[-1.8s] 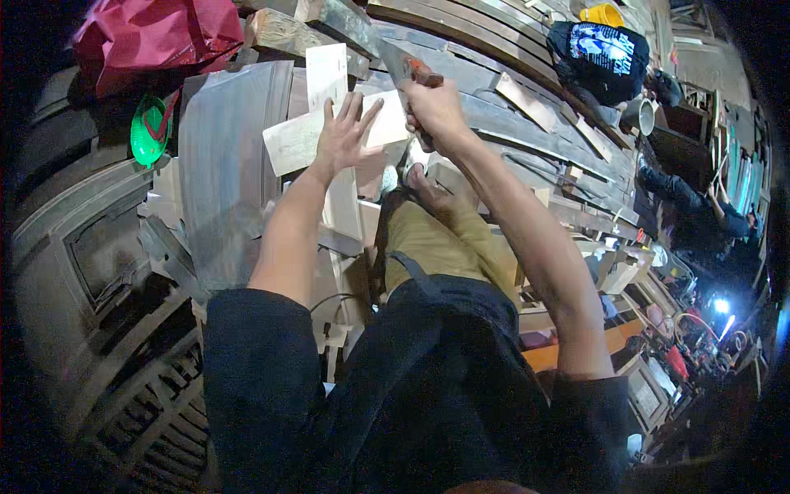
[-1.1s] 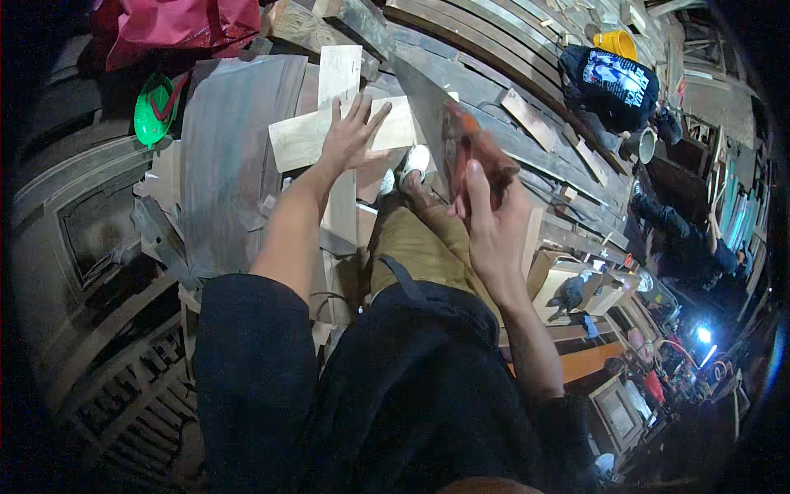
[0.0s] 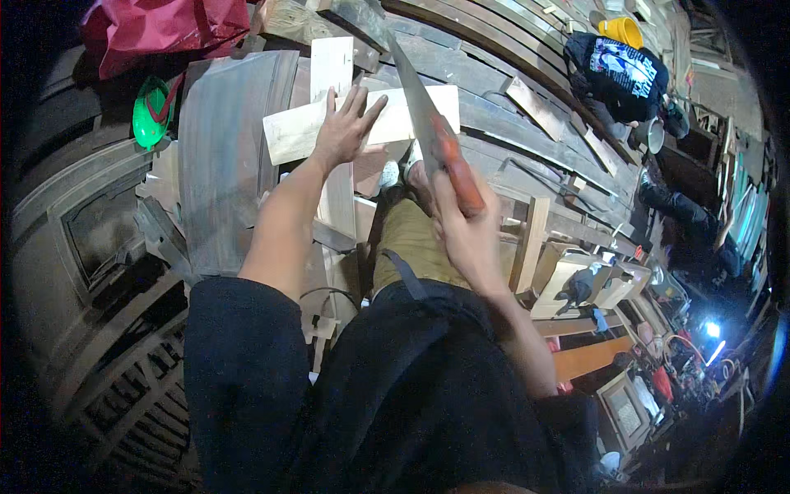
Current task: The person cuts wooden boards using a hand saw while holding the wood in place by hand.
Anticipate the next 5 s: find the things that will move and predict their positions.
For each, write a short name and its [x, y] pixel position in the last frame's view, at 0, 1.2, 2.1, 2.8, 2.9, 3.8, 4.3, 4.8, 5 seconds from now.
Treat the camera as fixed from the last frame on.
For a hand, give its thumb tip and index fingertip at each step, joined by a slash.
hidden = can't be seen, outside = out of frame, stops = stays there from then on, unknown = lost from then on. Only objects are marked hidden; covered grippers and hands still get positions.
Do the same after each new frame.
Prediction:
hand saw with red-brown wooden handle: [431, 125] [433, 125] [434, 99] [452, 146] [441, 118] [438, 113] [423, 86] [416, 95] [441, 135]
right hand: [438, 182]/[442, 158] [439, 179]/[442, 174] [429, 155]/[431, 153] [464, 211]/[463, 202] [450, 166]/[448, 163] [447, 164]/[449, 138] [430, 137]/[430, 126] [417, 146]/[417, 133] [457, 195]/[462, 145]

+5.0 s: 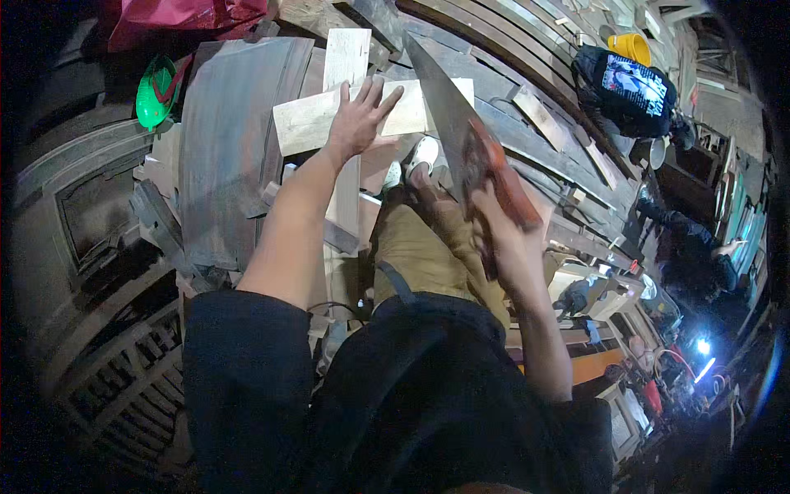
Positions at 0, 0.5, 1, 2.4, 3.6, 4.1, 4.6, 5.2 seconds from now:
hand saw with red-brown wooden handle: [464, 132] [451, 107] [469, 123] [460, 132] [488, 177] [501, 161] [548, 236] [532, 210]
short pale wooden board: [372, 114] [372, 113] [376, 111] [375, 112] [393, 114] [349, 139] stops
left hand: [396, 134]/[402, 88] [389, 138]/[403, 91] [400, 140]/[406, 88] [394, 136]/[400, 89] [401, 144]/[418, 97] [367, 153]/[362, 109] [386, 191]/[371, 155] [366, 228]/[340, 179]
right hand: [477, 195]/[484, 145] [462, 158]/[457, 134] [483, 185]/[485, 145] [466, 201]/[465, 174] [482, 244]/[491, 231] [510, 248]/[513, 217] [545, 254]/[549, 242] [541, 230]/[546, 215]

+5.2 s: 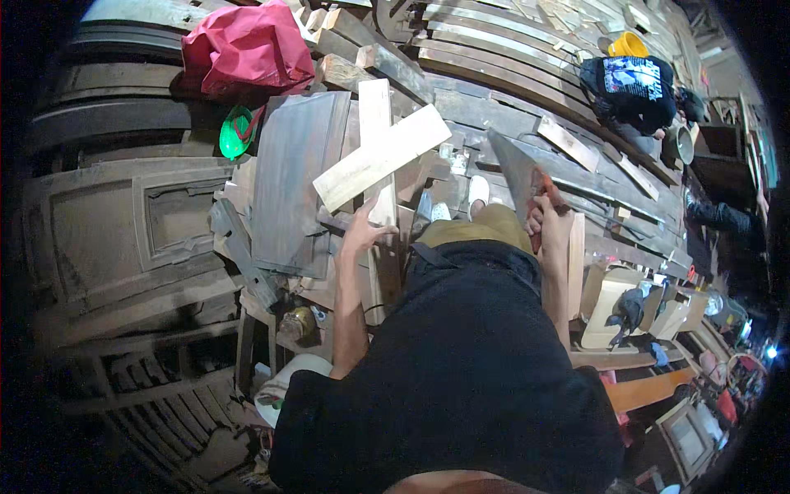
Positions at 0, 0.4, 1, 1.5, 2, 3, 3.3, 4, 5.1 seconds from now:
hand saw with red-brown wooden handle: [525, 180] [540, 176] [564, 177] [535, 186] [523, 124] [428, 132] [428, 132] [429, 136] [450, 159]
short pale wooden board: [383, 156] [383, 156] [384, 157] [374, 146] [379, 147] [383, 137] [383, 138] [384, 135] [386, 142]
left hand: [399, 227]/[378, 194] [412, 196]/[401, 182] [403, 182]/[376, 151] [380, 159]/[380, 143] [395, 155]/[393, 143] [401, 142]/[394, 136] [399, 141]/[395, 135] [400, 135]/[396, 127] [410, 144]/[401, 135]
right hand: [538, 195]/[540, 183] [552, 184]/[550, 170] [575, 189]/[576, 182] [550, 192]/[552, 183] [535, 165]/[536, 165] [445, 183]/[450, 183] [443, 183]/[446, 180] [444, 189]/[446, 192] [470, 216]/[471, 204]

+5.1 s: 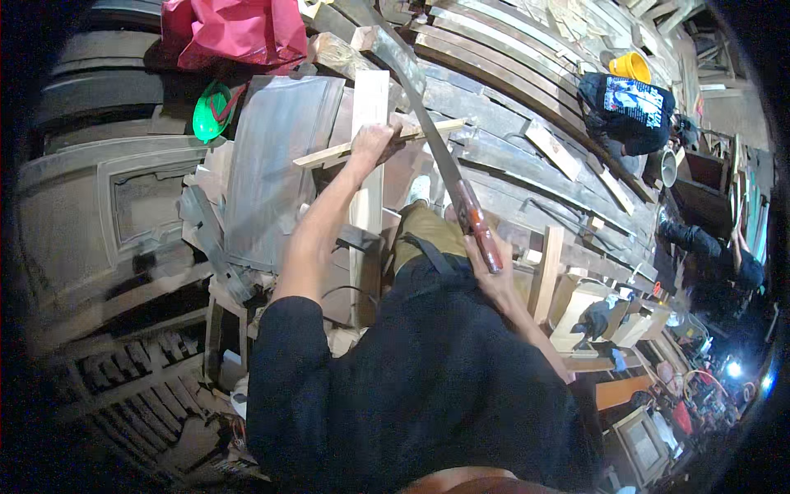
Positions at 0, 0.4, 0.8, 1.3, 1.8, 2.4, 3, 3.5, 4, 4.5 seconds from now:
hand saw with red-brown wooden handle: [452, 177] [451, 170] [440, 169] [440, 168] [446, 174] [439, 177] [423, 145] [430, 134] [424, 158] [431, 145]
left hand: [402, 145]/[393, 133] [392, 153]/[385, 136] [383, 144]/[382, 127] [393, 150]/[394, 127] [391, 135]/[412, 105] [383, 140]/[391, 131] [393, 144]/[388, 134] [394, 145]/[391, 130] [383, 139]/[390, 128] [385, 137]/[390, 121]
right hand: [466, 240]/[468, 227] [476, 231]/[474, 228] [455, 235]/[461, 242] [447, 238]/[455, 244] [457, 237]/[458, 248] [450, 242]/[454, 253] [423, 201]/[424, 208] [430, 187]/[433, 193] [426, 218]/[430, 222] [432, 203]/[434, 209]

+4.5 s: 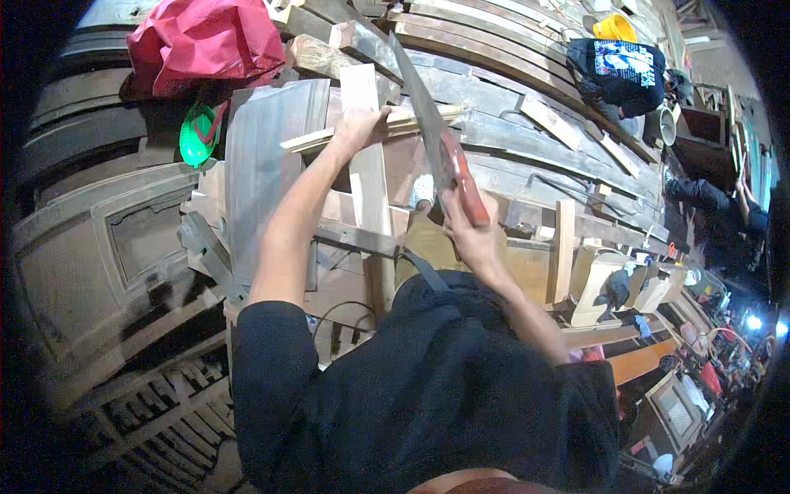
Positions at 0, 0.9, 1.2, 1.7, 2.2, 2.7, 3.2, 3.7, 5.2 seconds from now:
hand saw with red-brown wooden handle: [437, 133] [436, 138] [450, 159] [445, 152] [442, 145] [457, 152] [444, 133] [428, 119] [468, 157]
left hand: [385, 131]/[388, 113] [380, 120]/[390, 107] [393, 125]/[393, 105] [389, 124]/[394, 104] [388, 114]/[383, 103] [390, 117]/[385, 101] [381, 117]/[376, 107] [374, 129]/[387, 118] [380, 139]/[373, 128]
right hand: [446, 195]/[448, 201] [437, 202]/[442, 209] [457, 229]/[459, 224] [456, 214]/[453, 216] [446, 220]/[453, 223] [474, 228]/[483, 218] [470, 193]/[470, 197] [420, 140]/[423, 133] [495, 229]/[495, 234]

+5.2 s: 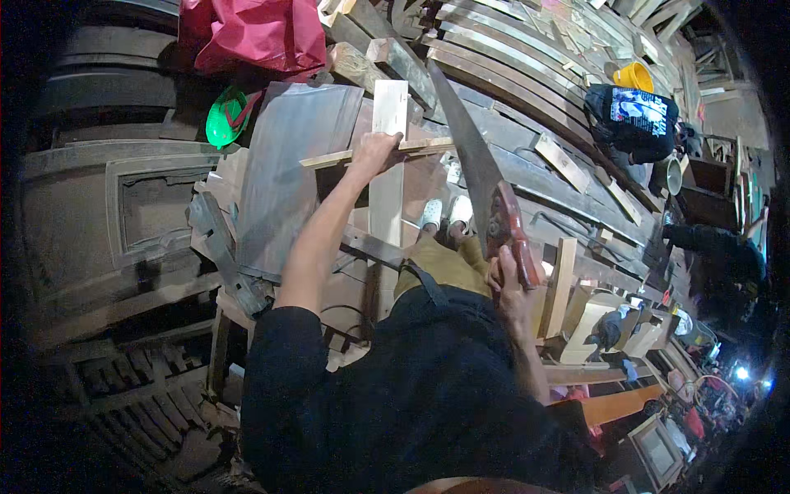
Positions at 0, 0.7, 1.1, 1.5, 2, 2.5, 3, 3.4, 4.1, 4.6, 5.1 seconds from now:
hand saw with red-brown wooden handle: [485, 177] [460, 177] [454, 182] [446, 181] [447, 182] [463, 165] [466, 138] [462, 160] [471, 191] [470, 186] [459, 168]
short pale wooden board: [385, 151] [384, 143] [384, 142] [383, 144] [390, 140] [385, 140] [401, 155] [401, 157] [393, 139] stops
left hand: [399, 155]/[394, 143] [395, 147]/[394, 136] [404, 150]/[392, 137] [403, 148]/[393, 137] [407, 146]/[399, 134] [406, 143]/[393, 132] [411, 153]/[414, 143] [412, 151]/[411, 146] [413, 146]/[403, 131] stops
right hand: [504, 246]/[503, 252] [475, 243]/[476, 246] [465, 250]/[469, 253] [458, 247]/[461, 250] [451, 251]/[453, 253] [480, 224]/[479, 229] [474, 181]/[471, 194] [472, 218]/[469, 220] [483, 266]/[483, 273] [475, 252]/[474, 242] [462, 234]/[462, 231]

